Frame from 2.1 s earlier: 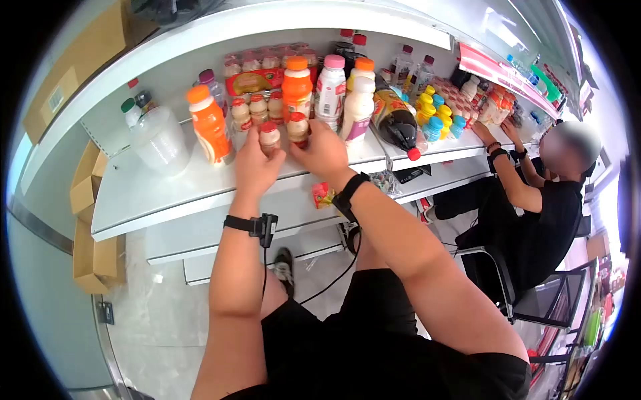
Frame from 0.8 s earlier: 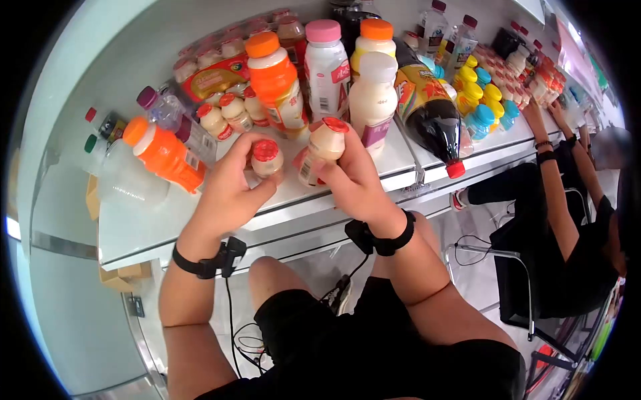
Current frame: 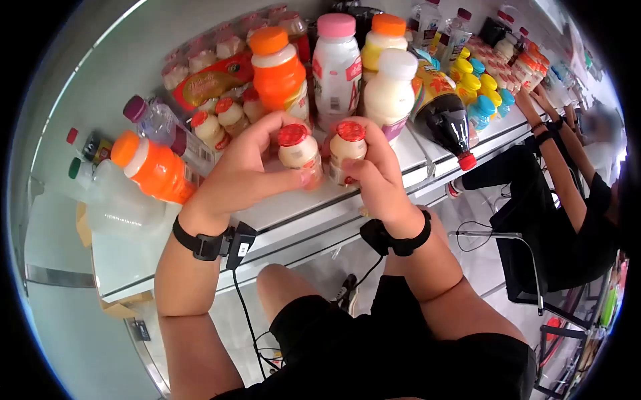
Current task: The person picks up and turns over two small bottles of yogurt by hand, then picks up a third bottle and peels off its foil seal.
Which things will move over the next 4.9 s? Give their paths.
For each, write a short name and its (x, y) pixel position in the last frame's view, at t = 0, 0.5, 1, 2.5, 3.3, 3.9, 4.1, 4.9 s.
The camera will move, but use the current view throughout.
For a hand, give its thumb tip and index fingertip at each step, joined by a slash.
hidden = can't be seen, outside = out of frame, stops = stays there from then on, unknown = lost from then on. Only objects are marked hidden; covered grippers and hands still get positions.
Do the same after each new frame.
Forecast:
small yogurt bottle with red foil lid: (299, 154) (288, 162) (289, 158) (275, 139) (276, 126) (281, 124) (289, 130) (294, 129)
small yogurt bottle with red foil lid: (347, 151) (338, 146) (336, 144) (323, 152) (316, 165) (309, 167) (307, 165) (314, 159)
left hand: (309, 178)/(309, 134) (295, 176)/(305, 133) (292, 160)/(298, 133) (286, 146)/(278, 110) (261, 134)/(264, 74) (297, 149)/(271, 64) (296, 151)/(279, 87) (288, 154)/(279, 90)
right hand: (342, 160)/(333, 127) (342, 164)/(324, 125) (329, 162)/(323, 124) (316, 165)/(315, 131) (306, 177)/(305, 136) (299, 174)/(299, 132) (297, 185)/(299, 142) (292, 180)/(311, 140)

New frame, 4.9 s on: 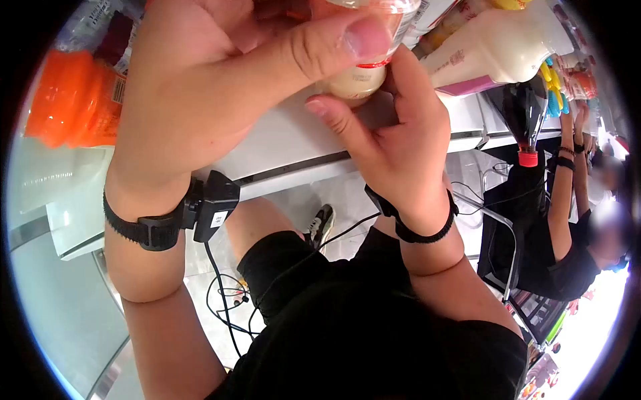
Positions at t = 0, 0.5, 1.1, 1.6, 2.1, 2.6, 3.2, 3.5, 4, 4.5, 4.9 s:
small yogurt bottle with red foil lid: (366, 15) (354, 10) (358, 8) (352, 16) (316, 19) (337, 72) (370, 81) (364, 87) (359, 79) (354, 90) (350, 101)
small yogurt bottle with red foil lid: (356, 80) (355, 79) (354, 69) (361, 72) (401, 57) (454, 77) (509, 85) (448, 37) (420, 24) outside outside
left hand: (342, 63)/outside (352, 44)/outside (328, 4)/outside (328, 25)/outside (347, 67)/outside (345, 121)/(352, 43) (358, 126)/(376, 54) (360, 122)/(372, 67) (359, 115)/(369, 62) (380, 100)/(376, 48) (365, 81)/(362, 33)
right hand: (308, 107)/(356, 48) (331, 103)/(370, 29) (326, 100)/(371, 33) (328, 101)/(380, 34) (369, 87)/(442, 20) (429, 96)/(511, 53) (505, 147)/(548, 77) (456, 114)/(508, 14) (421, 68)/outside (386, 75)/outside (382, 71)/outside

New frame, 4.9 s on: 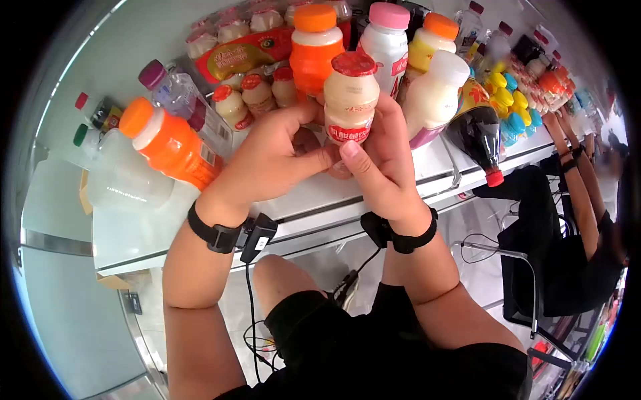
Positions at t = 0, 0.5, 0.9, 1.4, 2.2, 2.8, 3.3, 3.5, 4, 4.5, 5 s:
small yogurt bottle with red foil lid: (351, 100) (338, 99) (347, 102) (346, 100) (348, 133) hidden hidden hidden (346, 127) (345, 108) (340, 88)
left hand: (342, 152)/(341, 124) (346, 154)/(344, 109) (346, 155)/(343, 119) (339, 147)/(346, 117) outside outside outside outside outside outside outside
right hand: (341, 146)/(355, 83) (333, 145)/(346, 86) (340, 146)/(352, 86) (337, 143)/(353, 87) (335, 133)/(364, 85) (330, 133)/(356, 86) (331, 142)/(354, 96) (335, 138)/(365, 92) (329, 135)/(355, 86) (324, 143)/(357, 80) (325, 136)/(354, 87)

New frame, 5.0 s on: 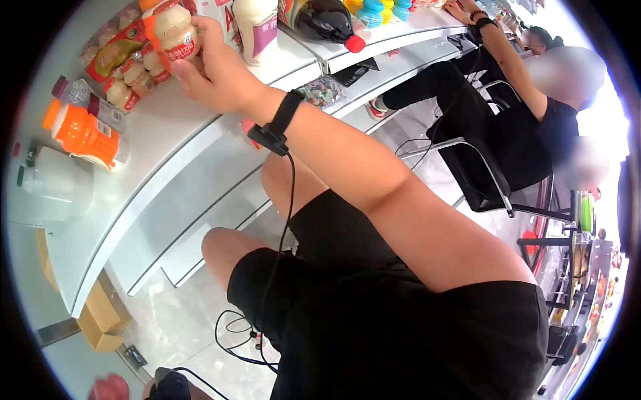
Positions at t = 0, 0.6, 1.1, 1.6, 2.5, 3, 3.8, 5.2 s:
small yogurt bottle with red foil lid: hidden hidden hidden hidden (175, 92) (173, 86) (165, 86) (164, 84)
small yogurt bottle with red foil lid: (176, 33) (177, 38) (178, 37) (175, 40) (187, 38) (197, 42) (196, 67) (196, 69)
left hand: outside/(100, 372) (183, 86)/(158, 65) (180, 67)/(169, 56) (177, 69)/(165, 60) (194, 95)/(170, 65) (190, 92)/(167, 70) (177, 94)/(151, 75) (168, 84)/(154, 77)
right hand: (176, 71)/(188, 28) (174, 71)/(181, 42) (176, 69)/(182, 36) (176, 73)/(184, 35) (180, 68)/(183, 42) (182, 73)/(183, 43) (180, 82)/(185, 56) (184, 69)/(185, 59)

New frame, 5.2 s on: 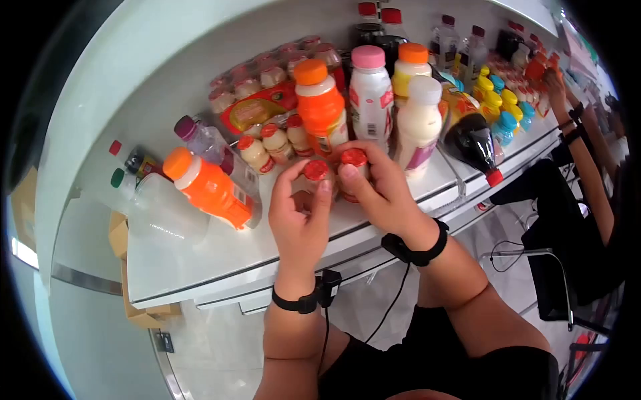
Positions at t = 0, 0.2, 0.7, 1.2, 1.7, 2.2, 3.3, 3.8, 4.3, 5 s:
small yogurt bottle with red foil lid: (319, 180) (325, 176) (334, 171) (337, 171) (347, 163) (340, 162) stops
small yogurt bottle with red foil lid: (354, 172) (349, 169) (355, 170) (351, 169) (362, 168) (365, 174) stops
slim yogurt bottle with red foil seal: (277, 144) (277, 144) (277, 144) (277, 144) (277, 144) (277, 144) (275, 151) (280, 164) (288, 196) (293, 192)
left hand: (324, 181)/(305, 162) (327, 180)/(310, 158) (322, 182)/(311, 159) (328, 185)/(310, 158) (334, 192)/(313, 153) (339, 196)/(322, 154) (299, 163)/(264, 128) (294, 173)/(280, 154) (292, 199)/(277, 176) (297, 188)/(277, 163)
right hand: (343, 171)/(340, 154) (337, 179)/(340, 154) (344, 174)/(348, 156) (339, 174)/(343, 153) (348, 169)/(356, 138) (344, 178)/(346, 148) stops

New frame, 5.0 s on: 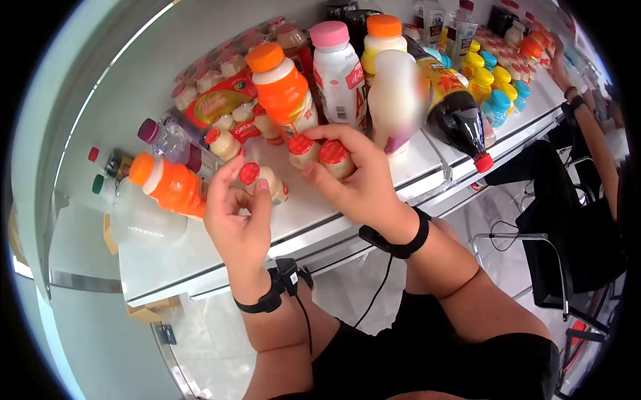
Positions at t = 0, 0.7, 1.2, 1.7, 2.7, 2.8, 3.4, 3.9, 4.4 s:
small yogurt bottle with red foil lid: (337, 160) (338, 153) (332, 139) stops
slim yogurt bottle with red foil seal: (264, 184) (278, 182) (278, 184) (265, 177) (287, 194) (290, 197) (287, 201) (285, 204) (291, 208)
left hand: (262, 182)/(240, 158) (301, 182)/(278, 165) (302, 187)/(277, 168) (288, 185)/(265, 158) (312, 202)/(285, 160) (308, 208)/(284, 159) (309, 208)/(284, 173) (304, 213)/(282, 174) (314, 216)/(297, 177)
right hand: (310, 171)/(309, 139) (329, 161)/(322, 131) (329, 169)/(327, 135) (303, 194)/(300, 182) (297, 207)/(292, 175) (299, 205)/(299, 178) (311, 195)/(316, 180) (326, 194)/(322, 176) (328, 198)/(328, 183)

